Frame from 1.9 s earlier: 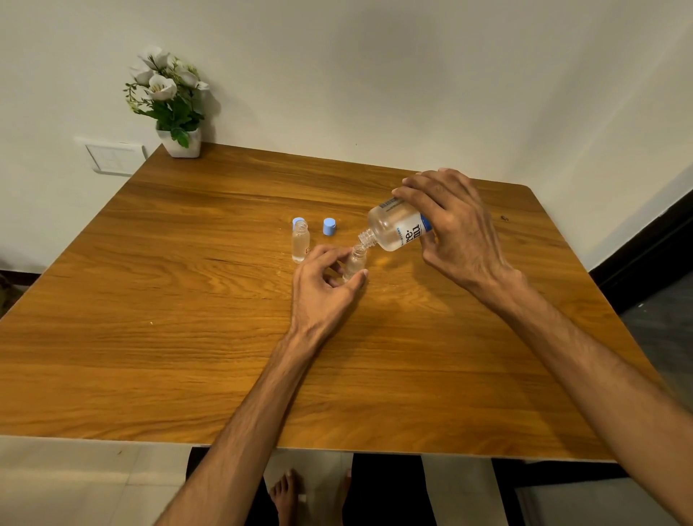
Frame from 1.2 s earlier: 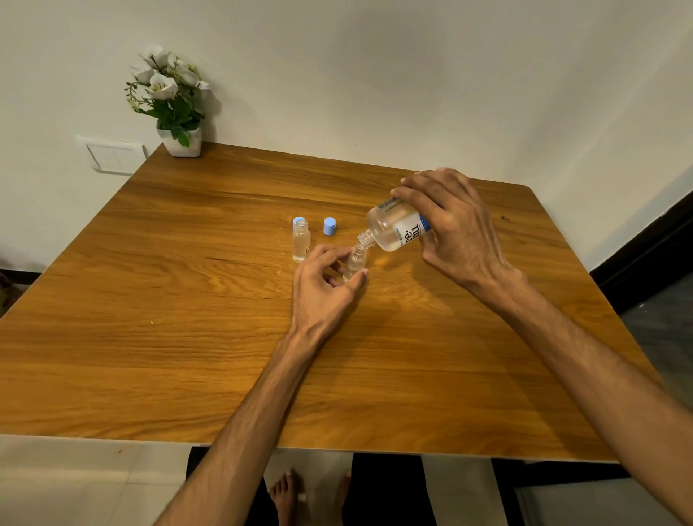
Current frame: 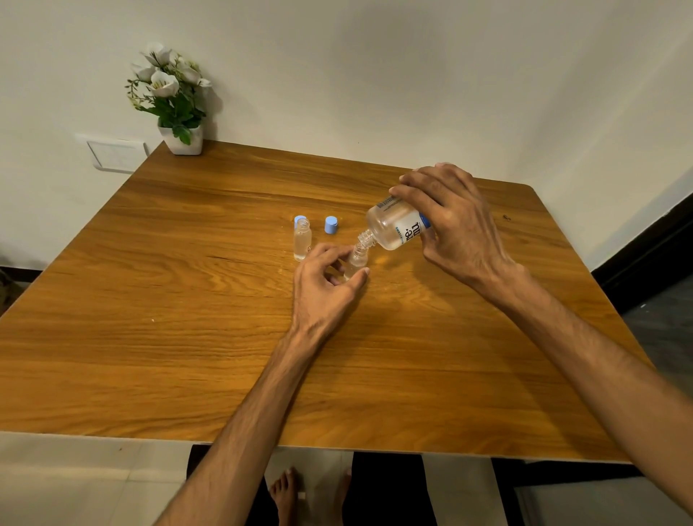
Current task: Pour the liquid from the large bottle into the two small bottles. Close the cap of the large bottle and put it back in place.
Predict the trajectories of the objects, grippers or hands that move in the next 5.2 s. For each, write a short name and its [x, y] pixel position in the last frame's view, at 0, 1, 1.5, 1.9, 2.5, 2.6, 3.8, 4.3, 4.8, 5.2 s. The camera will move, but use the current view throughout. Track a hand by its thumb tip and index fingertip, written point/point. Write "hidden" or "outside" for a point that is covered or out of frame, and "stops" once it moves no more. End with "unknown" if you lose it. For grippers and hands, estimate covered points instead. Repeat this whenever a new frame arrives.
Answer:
large clear labeled bottle: [402, 219] [399, 217] [397, 216] [400, 219] [400, 238] [395, 242] [415, 246] [399, 263] stops
dark blue bottle cap: hidden hidden hidden hidden hidden hidden [391, 224] [391, 224] [408, 215] [440, 222]
left hand: [363, 267]/[353, 247] [363, 268]/[352, 247] [363, 267]/[352, 246] [363, 267]/[351, 245] [358, 263]/[346, 242] [355, 260]/[343, 240] [387, 286]/[368, 261] [423, 286]/[393, 253] [423, 289]/[394, 246] [423, 293]/[396, 244]
right hand: [419, 218]/[405, 182] [417, 215]/[400, 181] [417, 212]/[397, 180] [418, 215]/[401, 182] [408, 264]/[406, 212] [395, 269]/[403, 217] [391, 262]/[420, 238] [455, 221]/[444, 209] [404, 242]/[405, 227] [439, 233]/[436, 209]

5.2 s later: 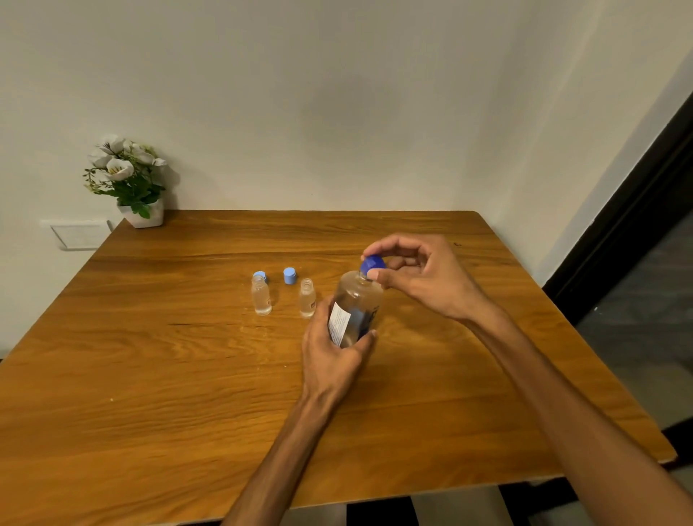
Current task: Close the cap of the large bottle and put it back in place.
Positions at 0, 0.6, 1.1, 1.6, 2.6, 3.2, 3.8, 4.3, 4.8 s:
dark blue bottle cap: [372, 266] [376, 280] [368, 285] [363, 283] [370, 279] [374, 281] [369, 278] [371, 278] [370, 291]
left hand: [375, 332]/[344, 289] [368, 347]/[356, 300] stops
right hand: [374, 276]/[369, 254] [373, 285]/[355, 263] [368, 290]/[349, 278] [335, 271]/[374, 272] [349, 290]/[376, 284] [347, 284]/[385, 286] [347, 289]/[380, 273] [353, 286]/[376, 278] [344, 279]/[392, 283]

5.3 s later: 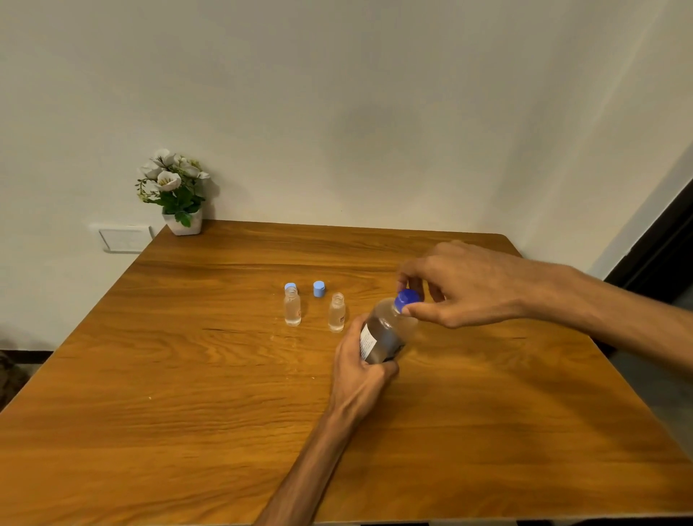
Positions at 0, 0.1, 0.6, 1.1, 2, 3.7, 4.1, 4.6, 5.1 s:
large clear labeled bottle: [386, 333] [385, 333] [387, 335] [390, 337] [372, 333] [382, 340] [386, 342] [375, 340] [365, 336]
dark blue bottle cap: [408, 299] [409, 299] [409, 312] [413, 302] [378, 295] [395, 318] [404, 326] [391, 312] [375, 301]
left hand: [395, 366]/[384, 313] [395, 366]/[384, 316] [396, 367]/[386, 317] [397, 369]/[388, 319] [394, 363]/[375, 311] [397, 361]/[379, 329] [395, 365]/[376, 326] [389, 365]/[377, 323] [383, 366]/[371, 326]
right hand: [397, 304]/[408, 295] [388, 303]/[414, 302] [384, 291]/[414, 301] [387, 285]/[397, 287] [363, 297]/[377, 286] [386, 325]/[418, 324] [376, 304]/[416, 326] [365, 318]/[391, 306] [362, 316]/[391, 300]

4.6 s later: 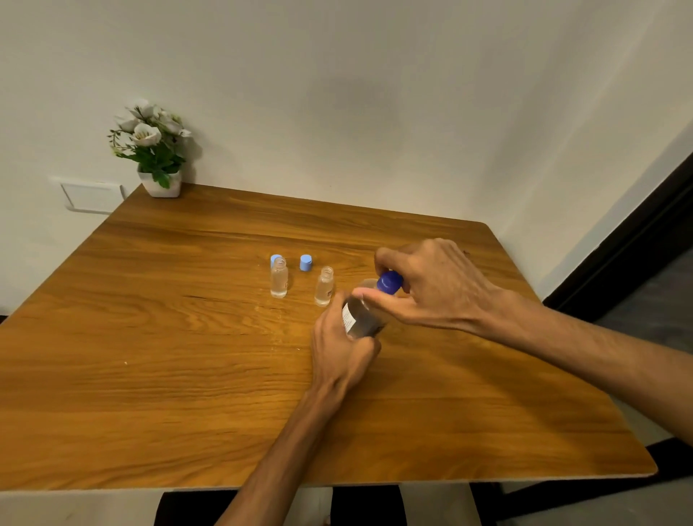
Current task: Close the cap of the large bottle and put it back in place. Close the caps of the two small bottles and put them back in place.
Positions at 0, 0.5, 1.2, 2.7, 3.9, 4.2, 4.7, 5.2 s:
large clear labeled bottle: [365, 313] [356, 308] [339, 320] [212, 177] [201, 163] stops
dark blue bottle cap: [390, 283] [372, 273] [359, 282] [211, 141] [195, 125] stops
small light blue cap: [305, 262] [305, 262] [305, 262] [305, 262] [305, 262] [305, 262] [305, 262] [353, 258]
left hand: [375, 339]/[366, 298] [370, 339]/[360, 300] [354, 342]/[335, 305] [225, 203]/[209, 177] [223, 212]/[212, 195] [248, 251]/[251, 240] [346, 294]/[311, 267] [348, 282]/[332, 270]
right hand: [360, 290]/[385, 280] [355, 288]/[382, 275] [328, 263]/[385, 286] [192, 184]/[219, 173] [219, 168]/[232, 163] [297, 203]/[291, 204] [308, 268]/[294, 244] [357, 265]/[349, 247]

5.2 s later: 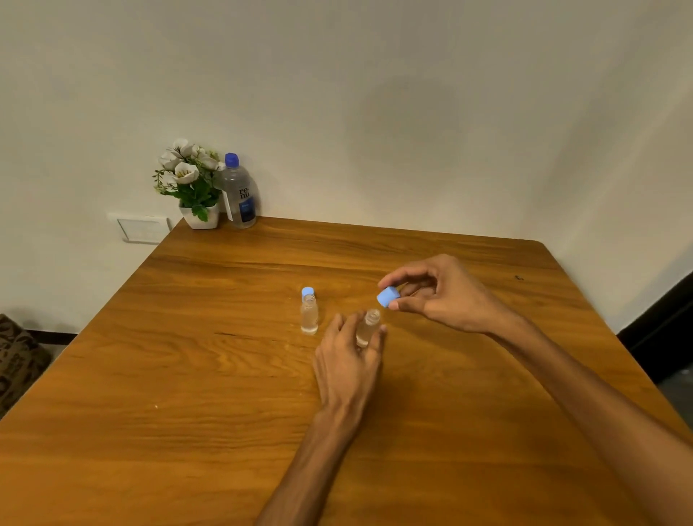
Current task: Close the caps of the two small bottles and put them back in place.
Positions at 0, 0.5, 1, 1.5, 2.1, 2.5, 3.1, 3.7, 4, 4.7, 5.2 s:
small clear bottle: [367, 328] [381, 354] [381, 356] [381, 355] [379, 351] [379, 329] [369, 321] [369, 321] hidden hidden hidden
small clear bottle: [310, 314] [310, 314] [310, 314] [310, 314] [310, 314] [310, 314] [310, 314] [306, 324] [334, 341] stops
small light blue cap: [388, 297] [390, 339] [390, 335] [387, 343] [386, 327] [385, 312] [372, 304] [372, 304] hidden hidden hidden
small light blue cap: [307, 293] [307, 293] [307, 293] [307, 293] [307, 293] [307, 293] [307, 293] [318, 278] [335, 324] stops
left hand: [382, 322]/[365, 308] [402, 349]/[389, 341] [400, 350]/[388, 350] [397, 354]/[387, 349] [392, 351]/[384, 352] [392, 352]/[373, 326] [323, 315]/[298, 300] [320, 326]/[307, 311] [346, 342]/[336, 327] [342, 343]/[338, 329] [341, 350]/[338, 332]
right hand: [392, 306]/[382, 285] [386, 345]/[376, 329] [372, 348]/[385, 310] [366, 335]/[403, 325] [373, 333]/[398, 334] [378, 317]/[386, 315] [335, 288]/[331, 274] [319, 292]/[310, 275] [338, 328]/[320, 314] [327, 335]/[335, 306] [319, 324]/[350, 318]

